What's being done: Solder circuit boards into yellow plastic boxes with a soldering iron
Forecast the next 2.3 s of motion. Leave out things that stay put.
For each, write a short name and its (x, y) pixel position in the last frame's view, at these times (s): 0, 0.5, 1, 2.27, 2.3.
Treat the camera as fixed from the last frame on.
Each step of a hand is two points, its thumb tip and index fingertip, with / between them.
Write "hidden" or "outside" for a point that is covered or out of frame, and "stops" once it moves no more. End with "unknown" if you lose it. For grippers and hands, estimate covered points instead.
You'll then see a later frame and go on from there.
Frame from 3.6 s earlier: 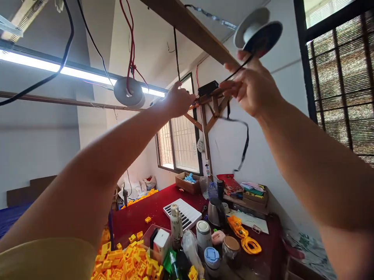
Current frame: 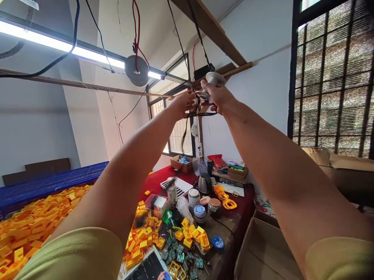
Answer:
empty white plastic spool: (212, 84) (212, 85) (212, 85) (249, 86) (246, 87)
black hanging cord: (193, 114) (189, 115) (189, 113) (261, 117) (259, 119)
left hand: (197, 97)/(196, 96) (192, 112)/(194, 113) (193, 94)/(192, 93) (161, 91)/(165, 89) (161, 92)/(165, 91)

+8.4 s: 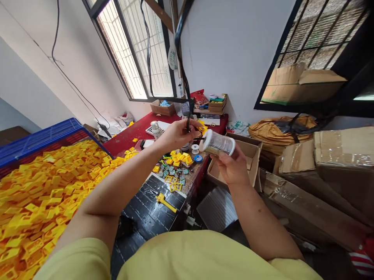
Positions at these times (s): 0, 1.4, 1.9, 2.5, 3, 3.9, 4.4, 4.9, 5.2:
full spool of solder wire: (219, 145) (128, 221) (133, 213) (142, 223) (150, 236) (164, 260) (171, 266) (179, 274) (176, 279)
black hanging cord: (187, 97) (153, 142) (153, 142) hidden hidden hidden hidden hidden hidden
left hand: (198, 131)/(198, 126) (120, 233)/(137, 195) (131, 201)/(143, 203) (137, 201)/(154, 211) (147, 200)/(163, 227) (171, 235)/(173, 244) (175, 237)/(181, 249) (189, 244)/(183, 278) (196, 258)/outside
right hand: (216, 153)/(222, 140) (125, 226)/(130, 224) (133, 215)/(133, 200) (137, 217)/(136, 207) (139, 228)/(147, 227) (168, 253)/(177, 252) (179, 265)/(185, 266) (179, 277)/outside outside

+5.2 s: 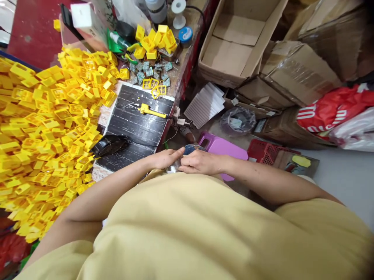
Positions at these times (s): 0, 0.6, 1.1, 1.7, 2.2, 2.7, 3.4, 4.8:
full spool of solder wire: (175, 166) (173, 166) (171, 166) (175, 168) (157, 143) (149, 129) (149, 130) (139, 126)
left hand: (190, 148)/(181, 167) (178, 149)/(179, 163) (185, 145)/(177, 166) (175, 153)/(181, 161) (142, 127)/(154, 135) (142, 116)/(152, 116) (136, 116)/(147, 118) (124, 119)/(131, 115)
right hand: (178, 170)/(191, 171) (179, 161)/(184, 166) (179, 167)/(189, 170) (185, 150)/(196, 155) (211, 106)/(223, 121) (156, 135)/(151, 129) (156, 135)/(156, 131) (232, 94)/(231, 93)

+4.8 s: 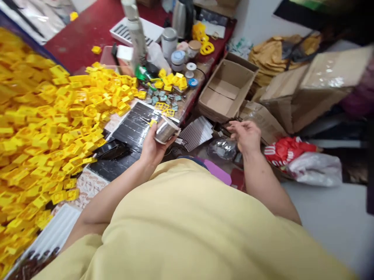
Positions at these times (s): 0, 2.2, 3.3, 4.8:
full spool of solder wire: (166, 131) outside outside outside
right hand: (231, 124)/(229, 123) (221, 88)/(222, 106) outside outside

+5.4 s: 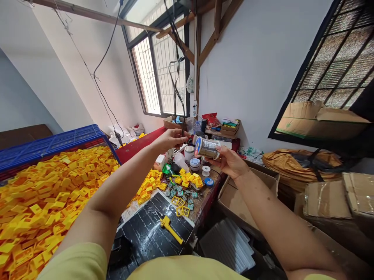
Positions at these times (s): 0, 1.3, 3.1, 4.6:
full spool of solder wire: (208, 149) hidden (210, 91) (204, 79)
black hanging cord: (182, 107) (177, 117) hidden outside
left hand: (191, 139)/(189, 137) (202, 148)/(189, 147) (203, 81)/(204, 82) (200, 64)/(199, 64)

